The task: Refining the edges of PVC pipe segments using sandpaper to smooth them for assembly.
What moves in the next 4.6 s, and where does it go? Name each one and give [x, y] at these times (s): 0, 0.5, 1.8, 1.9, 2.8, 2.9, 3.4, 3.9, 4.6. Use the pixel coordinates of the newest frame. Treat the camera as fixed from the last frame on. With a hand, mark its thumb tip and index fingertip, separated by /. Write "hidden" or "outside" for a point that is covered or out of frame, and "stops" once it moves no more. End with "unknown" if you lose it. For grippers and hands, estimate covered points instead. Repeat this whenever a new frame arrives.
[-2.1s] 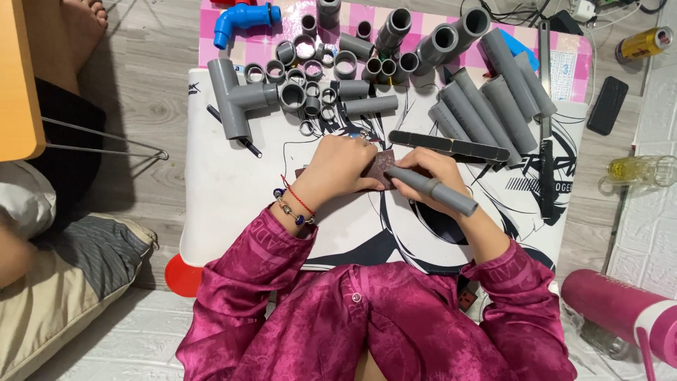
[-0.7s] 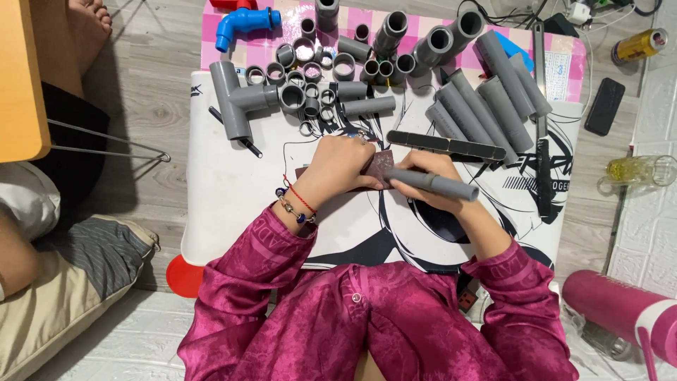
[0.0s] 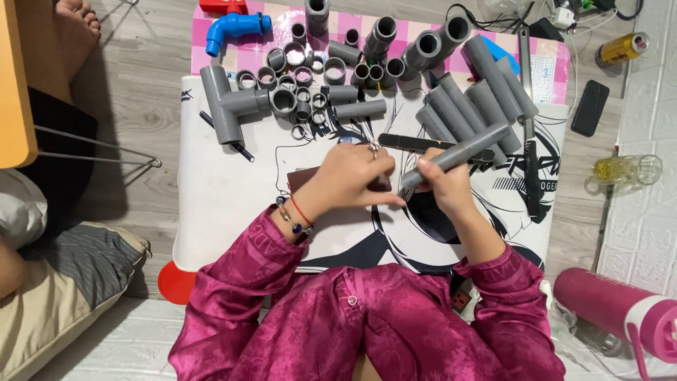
gray PVC pipe segment: [455, 156] [445, 159] [449, 172] [446, 174] [458, 162] [465, 154] [441, 158] [423, 172] [422, 169]
left hand: [402, 205]/[383, 176] [408, 208]/[394, 193] [407, 197]/[385, 180] [407, 195]/[385, 179] [389, 165]/[392, 162] [377, 142]/[379, 126] [376, 194]/[362, 171] stops
right hand: [418, 160]/[420, 174] [409, 168]/[415, 184] [412, 180]/[406, 175] [412, 184]/[403, 175] [452, 162]/[444, 153] [462, 152]/[456, 140] [417, 164]/[423, 156] [396, 176]/[404, 169] [399, 174]/[407, 166]

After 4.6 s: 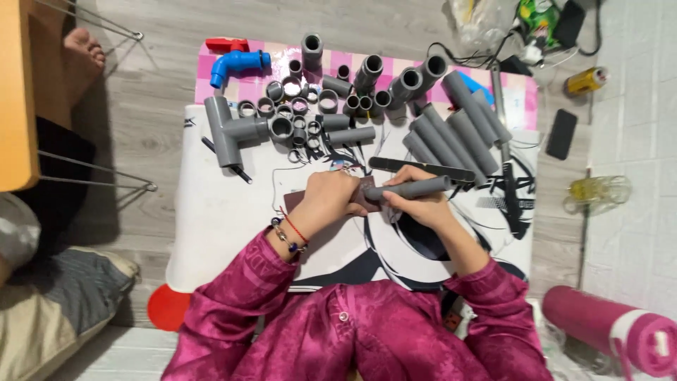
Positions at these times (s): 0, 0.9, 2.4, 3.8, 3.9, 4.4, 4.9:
right hand: [387, 195]/[395, 187] [380, 196]/[393, 198] stops

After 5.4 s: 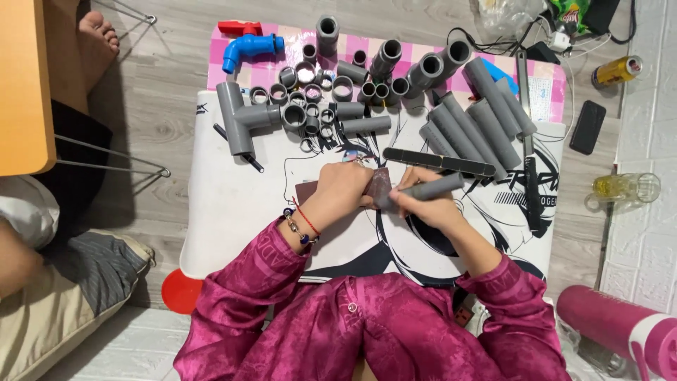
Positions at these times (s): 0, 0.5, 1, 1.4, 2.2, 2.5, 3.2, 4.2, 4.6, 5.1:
gray PVC pipe segment: [422, 192] [444, 194] [430, 220] [427, 219] [430, 214] [428, 214] [423, 209] [422, 211] stops
left hand: [377, 205]/[365, 182] [403, 214]/[401, 155] [408, 207]/[413, 170] [408, 203]/[390, 177] [383, 217]/[405, 164] [385, 198]/[400, 159] [376, 174]/[395, 153] [372, 168]/[390, 153] [372, 169]/[390, 155] [367, 165]/[387, 152]
right hand: [396, 187]/[406, 189] [416, 199]/[431, 187] [409, 214]/[415, 213] [408, 212]/[413, 213] [410, 206]/[418, 207] [410, 205]/[415, 207] [407, 201]/[409, 200] [405, 201]/[407, 201] [405, 202]/[407, 202] [401, 205]/[402, 204]

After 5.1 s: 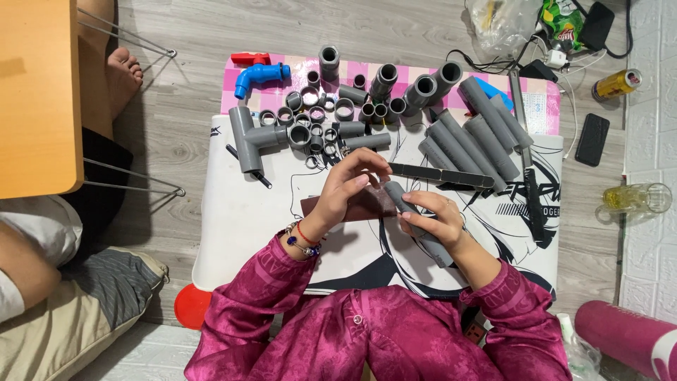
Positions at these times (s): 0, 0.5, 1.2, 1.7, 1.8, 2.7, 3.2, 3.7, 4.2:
left hand: [366, 177]/[386, 165] [360, 170]/[386, 162] [342, 156]/[375, 154] stops

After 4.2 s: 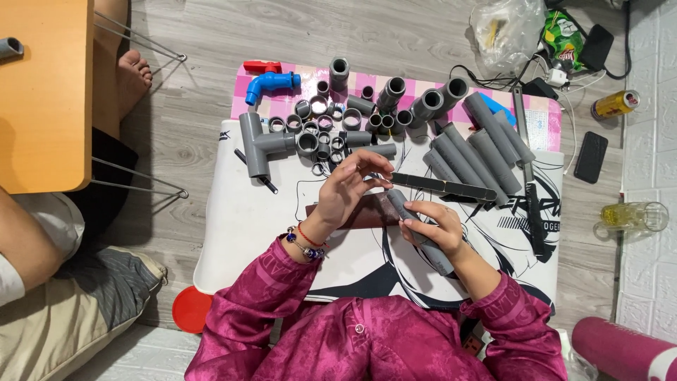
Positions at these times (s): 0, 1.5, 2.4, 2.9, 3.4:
left hand: [351, 166]/[383, 164] [404, 193]/[404, 184] [393, 185]/[389, 192] stops

